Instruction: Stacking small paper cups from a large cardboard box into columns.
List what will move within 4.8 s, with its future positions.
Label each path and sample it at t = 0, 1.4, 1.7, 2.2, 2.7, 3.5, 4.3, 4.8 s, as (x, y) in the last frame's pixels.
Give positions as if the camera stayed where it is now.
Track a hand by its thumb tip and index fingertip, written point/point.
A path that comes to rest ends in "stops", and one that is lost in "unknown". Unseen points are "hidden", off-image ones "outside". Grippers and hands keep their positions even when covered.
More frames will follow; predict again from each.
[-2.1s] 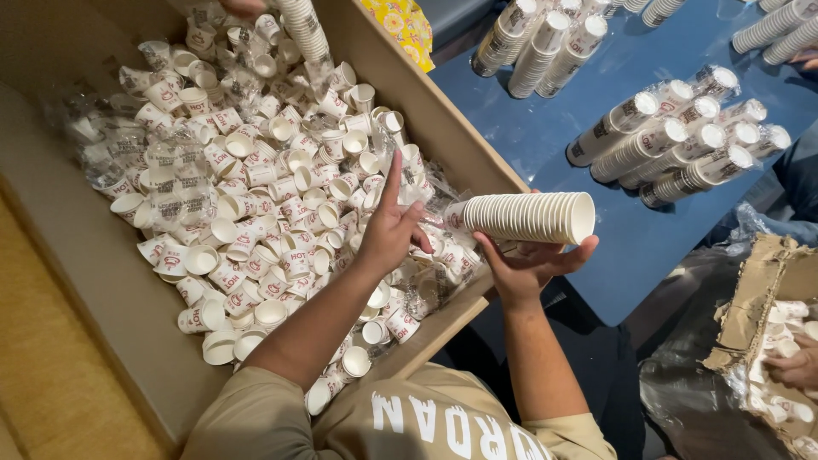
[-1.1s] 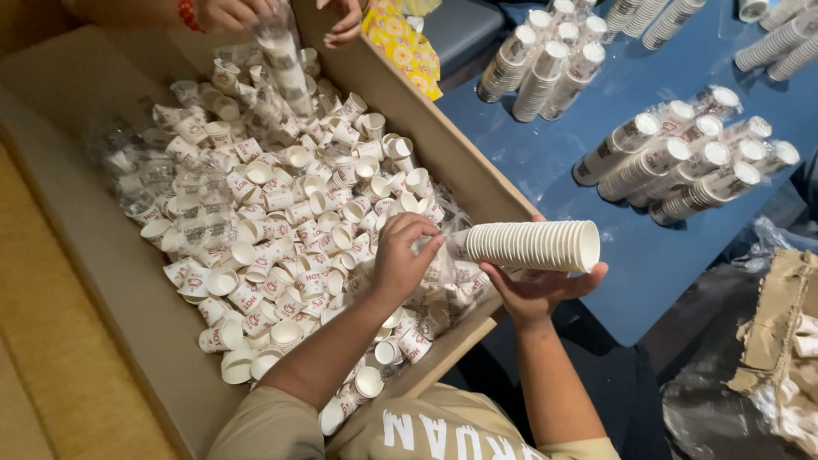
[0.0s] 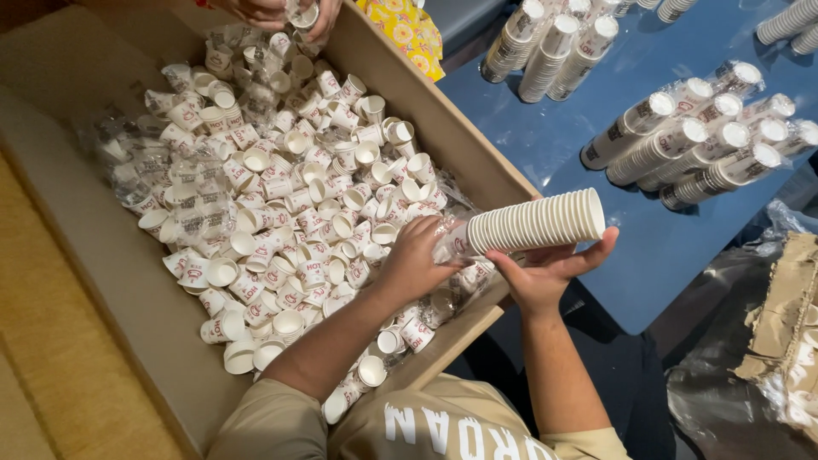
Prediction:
tall stack of paper cups: (530, 224) (458, 234) (452, 236) (470, 245) stops
clear plastic sleeve: (451, 241) (460, 255) (469, 250) (479, 264) (480, 261) (481, 257) (483, 257) (477, 252)
left hand: (466, 266)/(459, 222) (469, 262)/(444, 203) (471, 255)/(459, 215) (487, 285)/(481, 238) (481, 265)/(471, 254) (483, 265)/(476, 254) (483, 264)/(478, 245) (485, 268)/(459, 234)
right hand: (493, 254)/(617, 237) (468, 278)/(473, 236) (464, 283)/(483, 236) (483, 270)/(492, 256) (572, 357)/(573, 339) outside outside (608, 328)/(623, 303)

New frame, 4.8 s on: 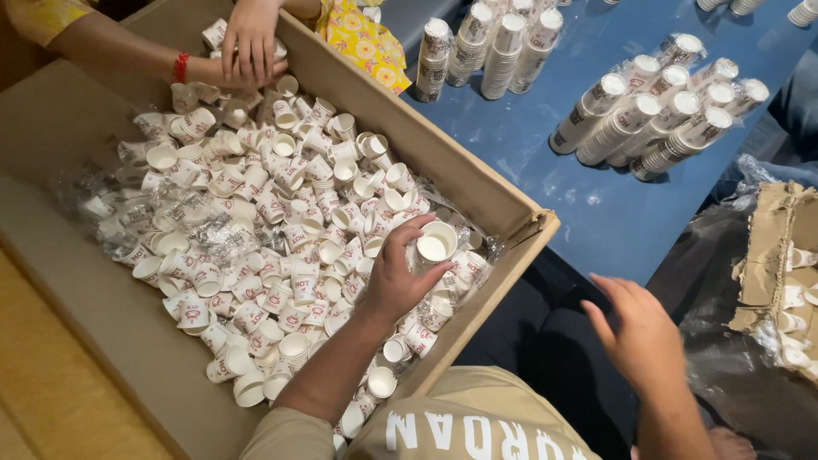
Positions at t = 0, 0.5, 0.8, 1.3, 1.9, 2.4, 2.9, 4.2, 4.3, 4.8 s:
tall stack of paper cups: (435, 245) (427, 249) (429, 260) (435, 261) (441, 260) (450, 245) (440, 257) (409, 282) (402, 273) (398, 289)
clear plastic sleeve: (441, 250) (430, 250) (428, 250) (435, 251) (439, 248) (449, 236) (444, 247) (409, 282) (402, 273) (398, 289)
left hand: (452, 265)/(420, 236) (446, 269)/(403, 208) (418, 243)/(410, 244) (416, 238)/(414, 250) (414, 242)/(413, 254) (387, 231)/(390, 228) (433, 279)/(410, 254) (392, 262)/(384, 244) (366, 250)/(368, 239) (372, 229)/(398, 239)
right hand: (582, 304)/(592, 277) (446, 240)/(444, 229) (447, 238)/(444, 226) (453, 235)/(457, 228) (448, 237)/(450, 223) (475, 222)/(482, 202) (467, 209)/(465, 197) (406, 262)/(409, 241) (424, 245)/(420, 222) (412, 278)/(389, 236)

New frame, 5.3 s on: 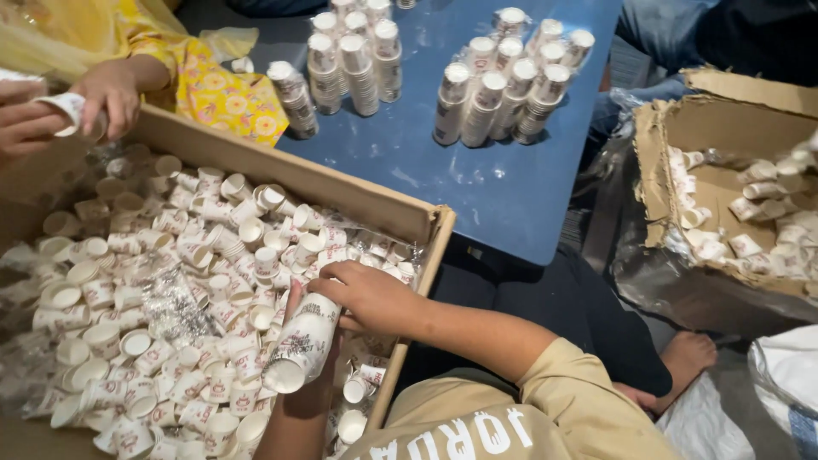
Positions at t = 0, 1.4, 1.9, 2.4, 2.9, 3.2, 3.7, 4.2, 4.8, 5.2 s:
tall stack of paper cups: (304, 340) (572, 101) stops
clear plastic sleeve: (304, 340) (572, 101) stops
white paper cup with red print: hidden hidden hidden (316, 264) (335, 252) (337, 253) (327, 241) hidden hidden hidden
left hand: (292, 286)/(319, 283) (378, 319)/(368, 291) (362, 300)/(353, 289) (336, 263)/(321, 249) (345, 254)/(317, 240) (354, 255)/(326, 243) (324, 254)/(324, 250) (315, 262)/(307, 253) (321, 291)/(318, 285) (333, 289)/(315, 269)
right hand: (338, 319)/(313, 286) (557, 150)/(595, 124) (350, 305)/(326, 281) (357, 279)/(334, 245) (363, 273)/(355, 234) (364, 274)/(356, 236) (364, 268)/(358, 229) (362, 281)/(345, 247) (358, 287)/(340, 251) (369, 286)/(346, 252)

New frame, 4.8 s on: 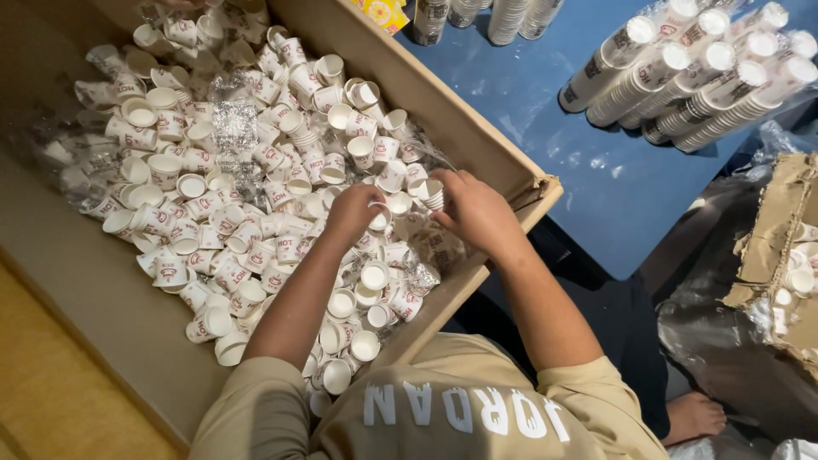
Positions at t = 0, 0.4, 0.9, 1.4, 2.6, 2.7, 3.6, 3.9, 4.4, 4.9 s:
short stack of paper cups: (435, 194) (439, 195) (442, 199) (432, 201) (434, 197) (426, 196) (429, 205) (431, 202) (429, 204) (422, 206)
white paper cup with red print: (378, 217) (405, 206) (414, 215) (424, 201) hidden hidden hidden hidden hidden hidden
white paper cup with red print: hidden hidden hidden hidden (393, 176) (412, 188) hidden hidden hidden hidden
white paper cup with red print: hidden hidden hidden hidden hidden hidden hidden hidden (390, 179) (400, 194)
left hand: (381, 208)/(380, 201) (410, 209)/(401, 182) (400, 212)/(418, 202) (407, 202)/(415, 192) (392, 192)/(386, 174) (409, 198)/(406, 191) (391, 183)/(389, 171) (410, 184)/(408, 175) (377, 172)/(371, 156) (406, 206)/(394, 165)
right hand: (436, 217)/(434, 174) (446, 220)/(439, 177) (447, 220)/(429, 181) (443, 227)/(422, 187) (438, 223)/(430, 177) (433, 222)/(430, 172) (439, 230)/(427, 173) (441, 226)/(424, 175) (438, 230)/(427, 175) (440, 236)/(408, 183)

